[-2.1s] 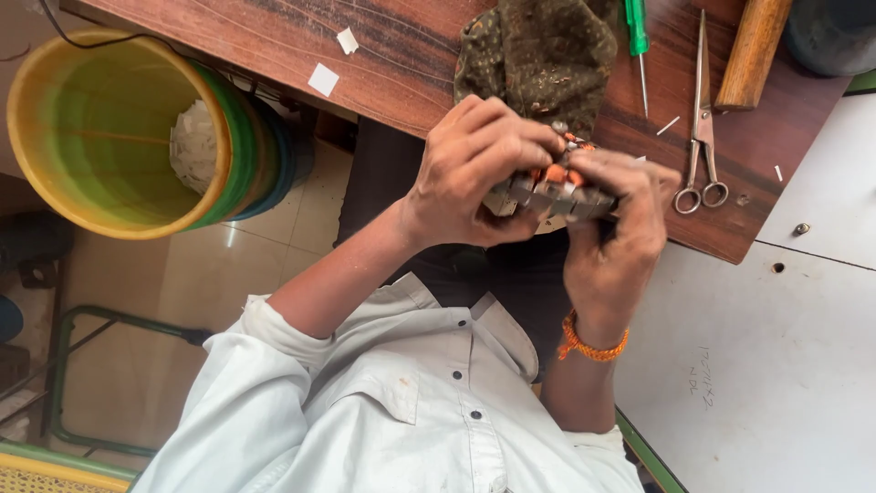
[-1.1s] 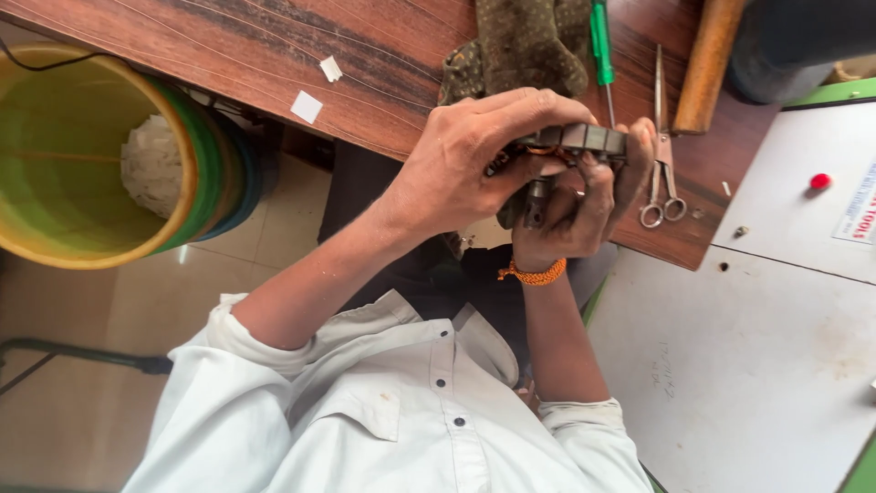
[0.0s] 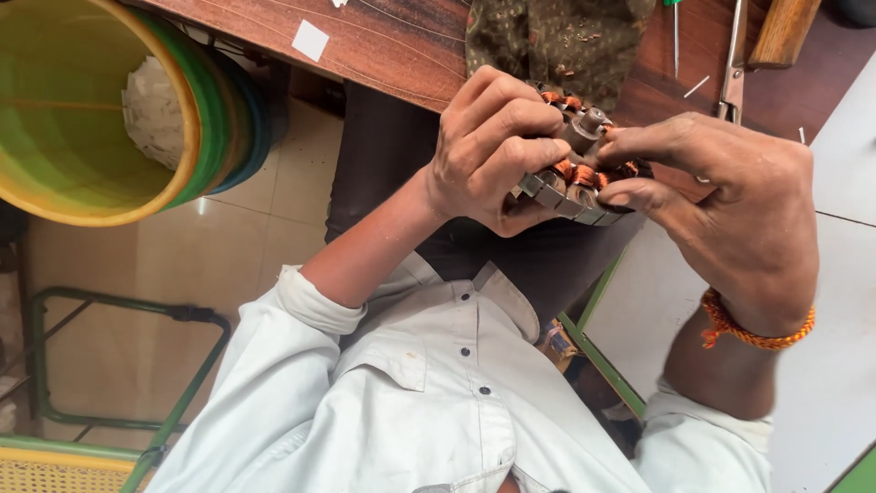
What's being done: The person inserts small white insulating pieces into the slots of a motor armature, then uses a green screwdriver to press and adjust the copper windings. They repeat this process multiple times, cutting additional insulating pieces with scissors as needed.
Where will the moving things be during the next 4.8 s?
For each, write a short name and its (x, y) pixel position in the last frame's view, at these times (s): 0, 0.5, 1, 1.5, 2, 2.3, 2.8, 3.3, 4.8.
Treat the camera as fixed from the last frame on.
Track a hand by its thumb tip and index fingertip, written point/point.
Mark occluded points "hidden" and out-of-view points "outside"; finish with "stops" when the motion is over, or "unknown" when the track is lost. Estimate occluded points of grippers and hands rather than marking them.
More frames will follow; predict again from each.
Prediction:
motor armature with copper windings: (578, 167) (584, 162) (640, 64) (623, 62) (629, 42) (629, 42) (634, 55) (636, 50) (625, 156)
green screwdriver: (675, 16) (675, 16) (675, 16) (675, 16) outside outside (703, 99) (683, 67) hidden
left hand: (582, 199)/(557, 150) (587, 190)/(574, 139) (611, 85)/(681, 13) (611, 80)/(655, 3) (614, 71)/outside (614, 77)/outside (624, 80)/(654, 8) (626, 78)/(672, 8) (588, 202)/(643, 146)
right hand: (599, 192)/(611, 142) (629, 170)/(631, 120) (652, 96)/(680, 78) (659, 83)/(648, 61) outside (715, 38)/(703, 8) (716, 128)/(735, 95) (682, 103)/(704, 68) (618, 224)/(617, 211)

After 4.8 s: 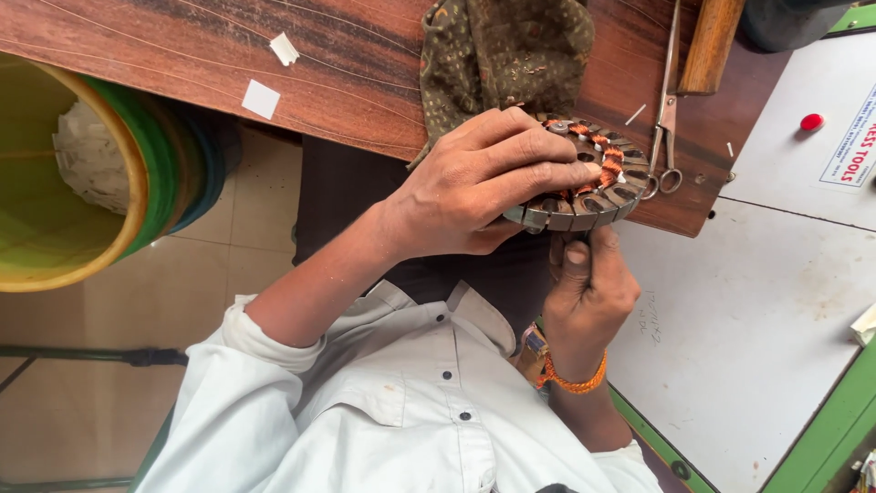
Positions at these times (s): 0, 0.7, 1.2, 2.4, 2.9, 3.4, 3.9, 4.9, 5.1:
motor armature with copper windings: (575, 175) (579, 166) (588, 124) (549, 99) (546, 99) (552, 108) (560, 106) (538, 119) (542, 120)
green screwdriver: hidden (583, 217) (606, 229) (781, 190) (762, 146) (743, 130) (707, 203) (715, 182) (716, 189)
left hand: (546, 218)/(589, 169) (544, 195)/(594, 148) (575, 149)/(629, 91) (543, 111)/(560, 66) (538, 111)/(554, 63) (557, 135)/(596, 72) (562, 128)/(593, 74) (529, 140)/(562, 94) (535, 141)/(569, 92)
right hand: (576, 236)/(574, 221) (577, 228)/(546, 202) (595, 235)/(585, 196) (711, 178)/outside (661, 121)/outside (659, 125)/(872, 77) (649, 173)/(783, 175) (660, 159)/(789, 140) (660, 162)/(773, 152)

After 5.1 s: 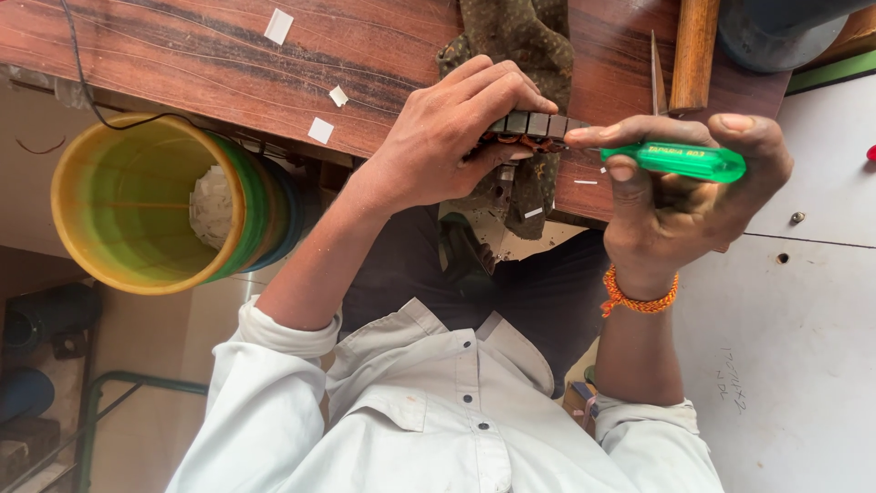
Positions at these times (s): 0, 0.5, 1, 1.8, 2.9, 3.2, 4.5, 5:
motor armature with copper windings: (528, 133) (533, 117) (531, 107) (534, 123) (568, 94) (534, 107) (526, 106) (526, 106)
green screwdriver: (660, 157) (632, 203) (639, 161) (664, 121) hidden hidden hidden hidden
left hand: (529, 153)/(543, 106) (529, 137)/(538, 87) (534, 129)/(532, 77) (544, 146)/(544, 87) (552, 114)/(584, 68) (509, 124)/(555, 94) unknown
right hand: (621, 149)/(715, 127) (603, 186)/(689, 193) (608, 144)/(735, 123) (620, 129)/(736, 63) (639, 77)/(673, 29) (548, 128)/(567, 84) (554, 133)/(576, 92) unknown

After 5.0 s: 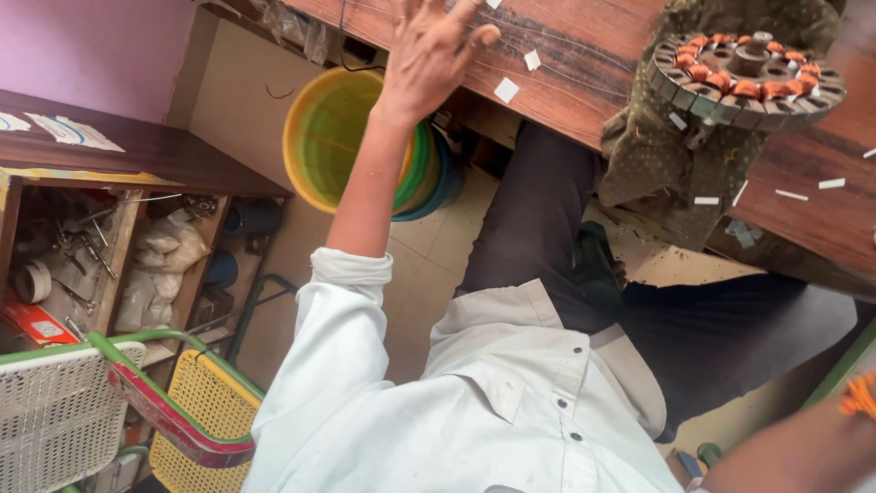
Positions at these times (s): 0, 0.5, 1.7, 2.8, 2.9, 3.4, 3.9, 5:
white insulating paper piece: (493, 3) (466, 92) (573, 258) hidden hidden hidden hidden hidden

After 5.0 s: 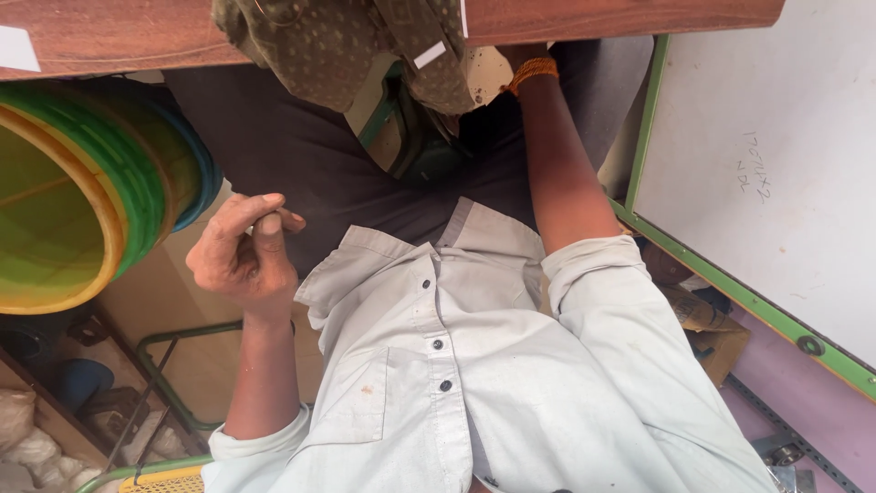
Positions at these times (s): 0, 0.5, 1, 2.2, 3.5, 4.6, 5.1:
metal scissors: hidden hidden outside hidden (506, 128) (484, 132) (677, 91)
white insulating paper piece: hidden hidden hidden (434, 158) (473, 94) (460, 95) (439, 118)
left hand: (274, 205)/(272, 195) (256, 219)/(256, 210) (347, 183)/(348, 164) (450, 155)/(447, 146) (463, 87)/(473, 61) (459, 71)/(461, 70) (447, 132)/(457, 80)

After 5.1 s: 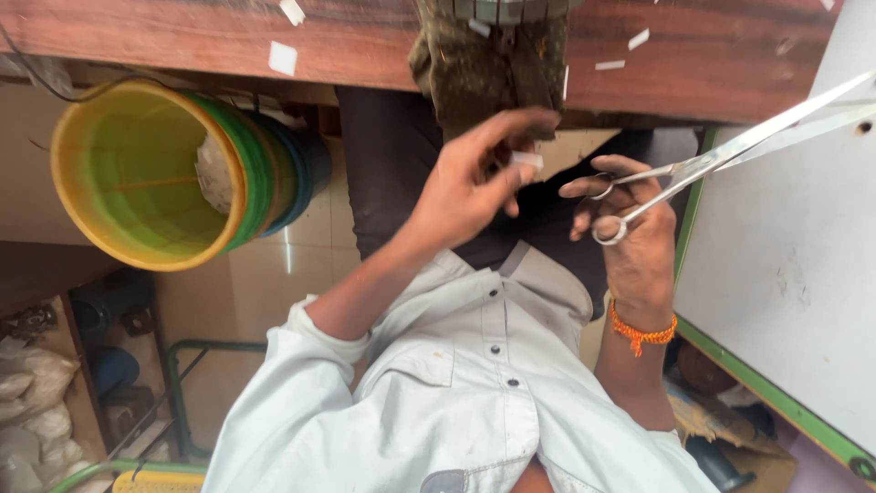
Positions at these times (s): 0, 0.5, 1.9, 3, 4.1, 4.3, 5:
metal scissors: (712, 160) (651, 182) (621, 153) (533, 196) (532, 192) (611, 174) (529, 203)
white insulating paper piece: (527, 160) (541, 201) (536, 192) (525, 147) (514, 137) (510, 129) (520, 150)
left hand: (532, 171)/(545, 136) (533, 202)/(547, 185) (520, 190)/(533, 177) (522, 136)/(524, 134) (510, 120)/(511, 124) (500, 120)/(507, 121) (516, 147)/(518, 146)
right hand: (599, 225)/(596, 170) (548, 208)/(558, 180) (529, 174)/(550, 155) (523, 301)/(499, 234) (529, 285)/(517, 246) (573, 269)/(550, 221) (514, 306)/(500, 238)

